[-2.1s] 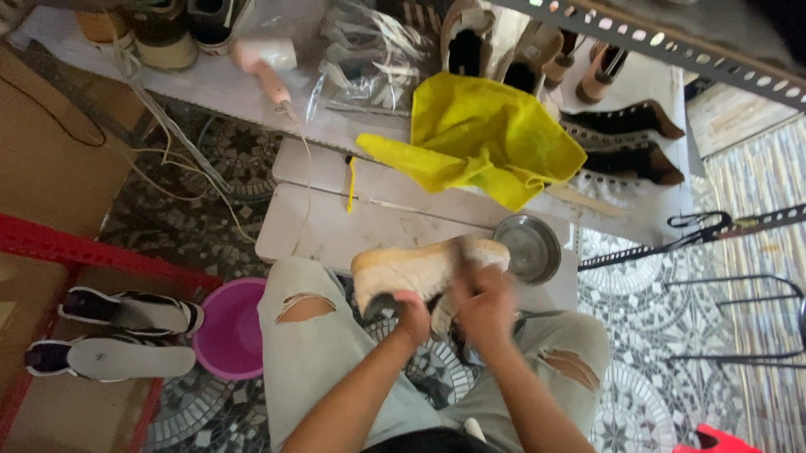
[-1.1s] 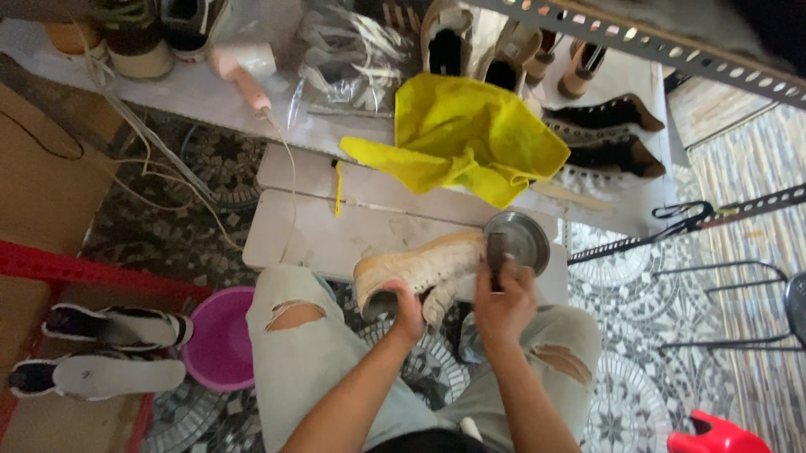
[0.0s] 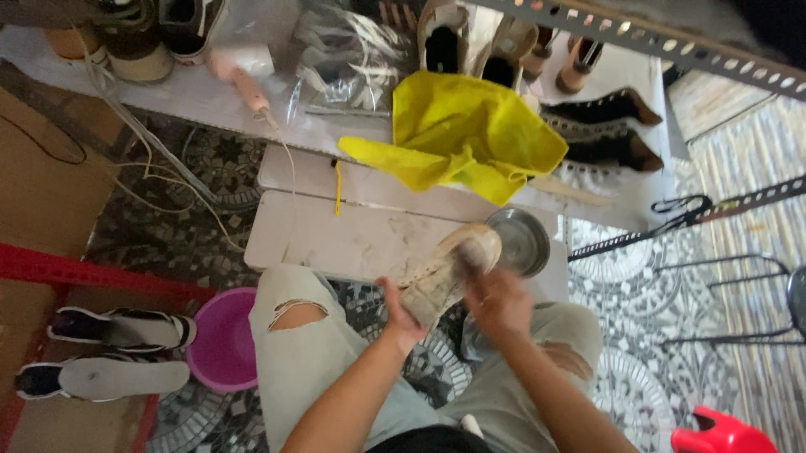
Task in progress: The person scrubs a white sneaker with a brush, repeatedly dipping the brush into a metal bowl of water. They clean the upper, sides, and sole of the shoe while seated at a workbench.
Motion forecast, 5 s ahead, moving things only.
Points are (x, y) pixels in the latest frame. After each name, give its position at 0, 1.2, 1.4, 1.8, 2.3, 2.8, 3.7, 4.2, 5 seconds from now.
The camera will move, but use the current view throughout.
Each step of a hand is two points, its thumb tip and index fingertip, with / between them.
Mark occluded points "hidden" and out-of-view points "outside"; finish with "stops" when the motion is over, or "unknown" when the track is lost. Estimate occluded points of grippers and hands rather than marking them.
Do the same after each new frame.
white sneaker with yellowed sole: (443, 272) (445, 272) (446, 273) (438, 277) (434, 276) stops
dark wooden scrub brush: (471, 262) (487, 280) (443, 303) (451, 286) (454, 288) (450, 287) (440, 289) (443, 289) (456, 279)
left hand: (379, 272)/(427, 270) (375, 278)/(426, 269) (374, 280)/(428, 266) (381, 270)/(431, 261) (380, 273)/(435, 256) (380, 277)/(438, 265) (382, 267)/(434, 256) (380, 270)/(427, 256) (389, 272)/(442, 263)
right hand: (466, 280)/(481, 274) (486, 291)/(494, 293) (442, 321)/(454, 302) (447, 296)/(456, 289) (450, 295)/(460, 308) (444, 299)/(453, 302) (433, 300)/(444, 310) (437, 303)/(446, 312) (452, 290)/(458, 299)

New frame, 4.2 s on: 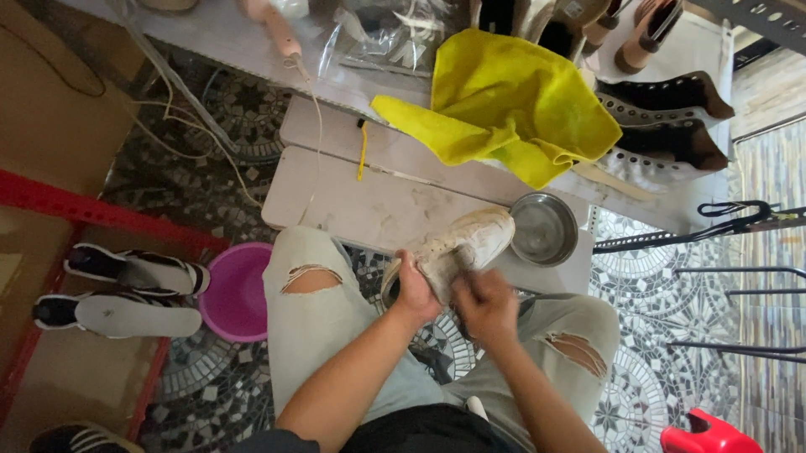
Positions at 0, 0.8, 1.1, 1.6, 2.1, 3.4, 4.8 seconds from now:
white sneaker with yellowed sole: (453, 250) (449, 253) (458, 254) (462, 241) (452, 243) (438, 243) (451, 250)
dark wooden scrub brush: (465, 268) (480, 259) (469, 263) (583, 270) (560, 239) (543, 230) (452, 261)
left hand: (400, 241)/(450, 232) (409, 244)/(466, 241) (413, 244)/(468, 239) (404, 203)/(456, 220) (403, 210)/(447, 221) (392, 221)/(434, 229) (411, 237)/(453, 240)
right hand: (457, 282)/(465, 292) (474, 271)/(480, 280) (462, 273)/(469, 284) (572, 273)/(568, 277) (561, 238)/(555, 240) (539, 235)/(553, 233) (445, 275)/(457, 261)

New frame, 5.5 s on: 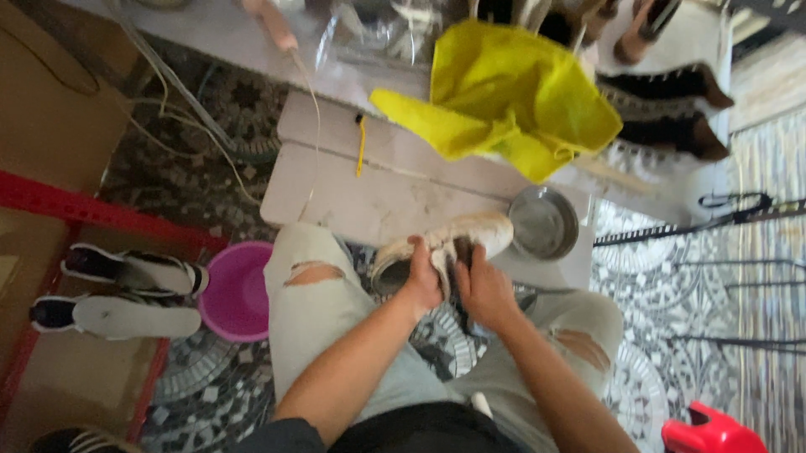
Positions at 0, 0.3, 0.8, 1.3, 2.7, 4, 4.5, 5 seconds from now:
dark wooden scrub brush: (463, 255) (448, 269) (449, 265) (448, 268) (472, 265) (452, 272) stops
left hand: (417, 223)/(462, 232) (412, 232)/(465, 235) (419, 225)/(448, 240) (408, 223)/(464, 231) (419, 236)/(462, 232) (394, 237)/(461, 225) (403, 215)/(448, 218) (401, 236)/(448, 231)
right hand: (463, 263)/(467, 255) (442, 285)/(448, 279) (447, 278)/(452, 266) (447, 281)/(452, 267) (470, 273)/(472, 271) (450, 286)/(454, 275) (451, 284)/(459, 267) (455, 283)/(458, 268)

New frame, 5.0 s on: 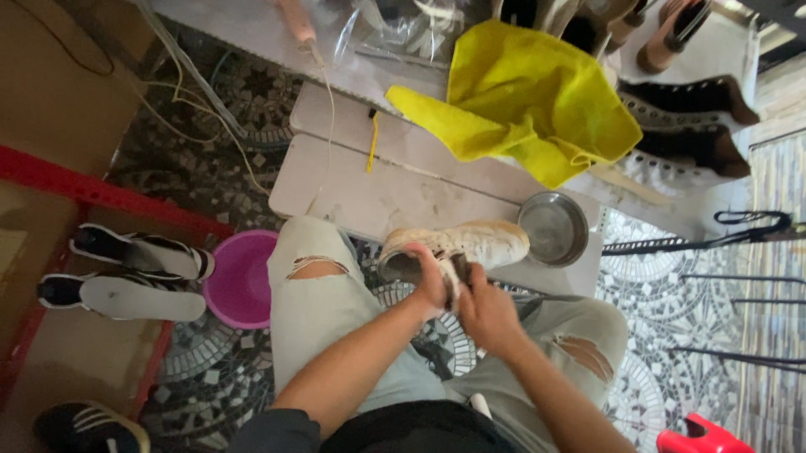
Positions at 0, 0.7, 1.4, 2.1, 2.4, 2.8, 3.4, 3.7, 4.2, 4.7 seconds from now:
white sneaker with yellowed sole: (455, 249) (463, 248) (466, 244) (450, 260) (455, 250) (457, 247) (470, 243) stops
dark wooden scrub brush: (461, 272) (457, 282) (472, 264) (471, 266) (464, 267) (475, 255) (454, 284) (517, 271) (475, 274) (450, 293)
left hand: (411, 237)/(457, 233) (400, 233)/(458, 223) (390, 226)/(443, 219) (409, 251)/(466, 239) (417, 243)/(471, 235) (413, 225)/(462, 221) (391, 222)/(449, 217) (390, 223)/(455, 221) (392, 234)/(455, 231) (389, 226)/(447, 225)
right hand: (462, 287)/(466, 272) (457, 295)/(460, 282) (465, 275)/(472, 274) (469, 274)/(478, 267) (460, 283)/(466, 272) (472, 267)/(481, 258) (447, 293)/(459, 284) (530, 281)/(531, 263) (466, 280)/(485, 268) (443, 301)/(452, 301)

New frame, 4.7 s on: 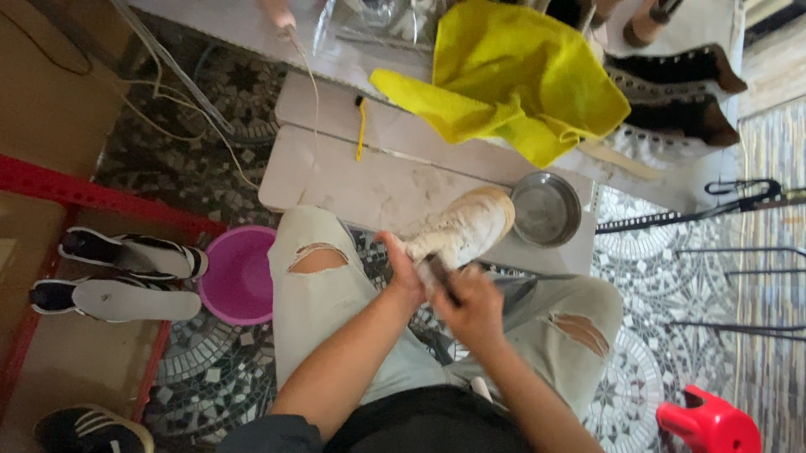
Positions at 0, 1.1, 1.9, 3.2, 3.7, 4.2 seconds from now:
white sneaker with yellowed sole: (458, 233) (450, 239) (456, 232) (449, 225) (445, 222) (455, 228)
dark wooden scrub brush: (442, 278) (472, 243) (472, 251) (445, 267) (447, 270) (450, 272)
left hand: (377, 215)/(437, 211) (394, 220)/(452, 212) (385, 218)/(454, 210) (379, 221)/(435, 207) (373, 216)/(423, 202) (388, 223)/(442, 210)
right hand: (436, 286)/(444, 287) (465, 249)/(477, 267) (464, 258)/(465, 267) (440, 277)/(447, 291) stops

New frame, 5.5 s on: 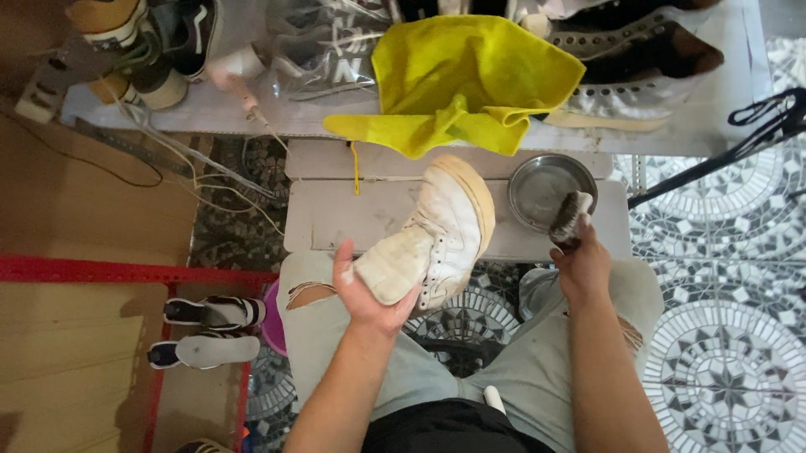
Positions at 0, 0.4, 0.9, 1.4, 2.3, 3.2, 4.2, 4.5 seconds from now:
white sneaker with yellowed sole: (436, 237) (430, 238) (420, 239) (434, 250) (463, 261) (441, 233) (434, 227) (429, 219)
dark wooden scrub brush: (570, 219) (556, 218) (546, 218) (542, 222) (531, 238) (556, 211) (548, 191) (548, 192)
left hand: (348, 237)/(403, 226) (321, 249)/(389, 228) (308, 267)/(374, 246) (330, 250)/(405, 249) (381, 231)/(433, 233) (368, 216)/(423, 209) (435, 244)/(445, 217) (423, 220)/(437, 198)
right hand: (584, 219)/(568, 226) (572, 216)/(557, 221) (561, 215)/(547, 218) (546, 223)/(534, 217) (496, 248)/(509, 236) (562, 206)/(555, 201) (546, 201)/(561, 194) (545, 201)/(562, 198)

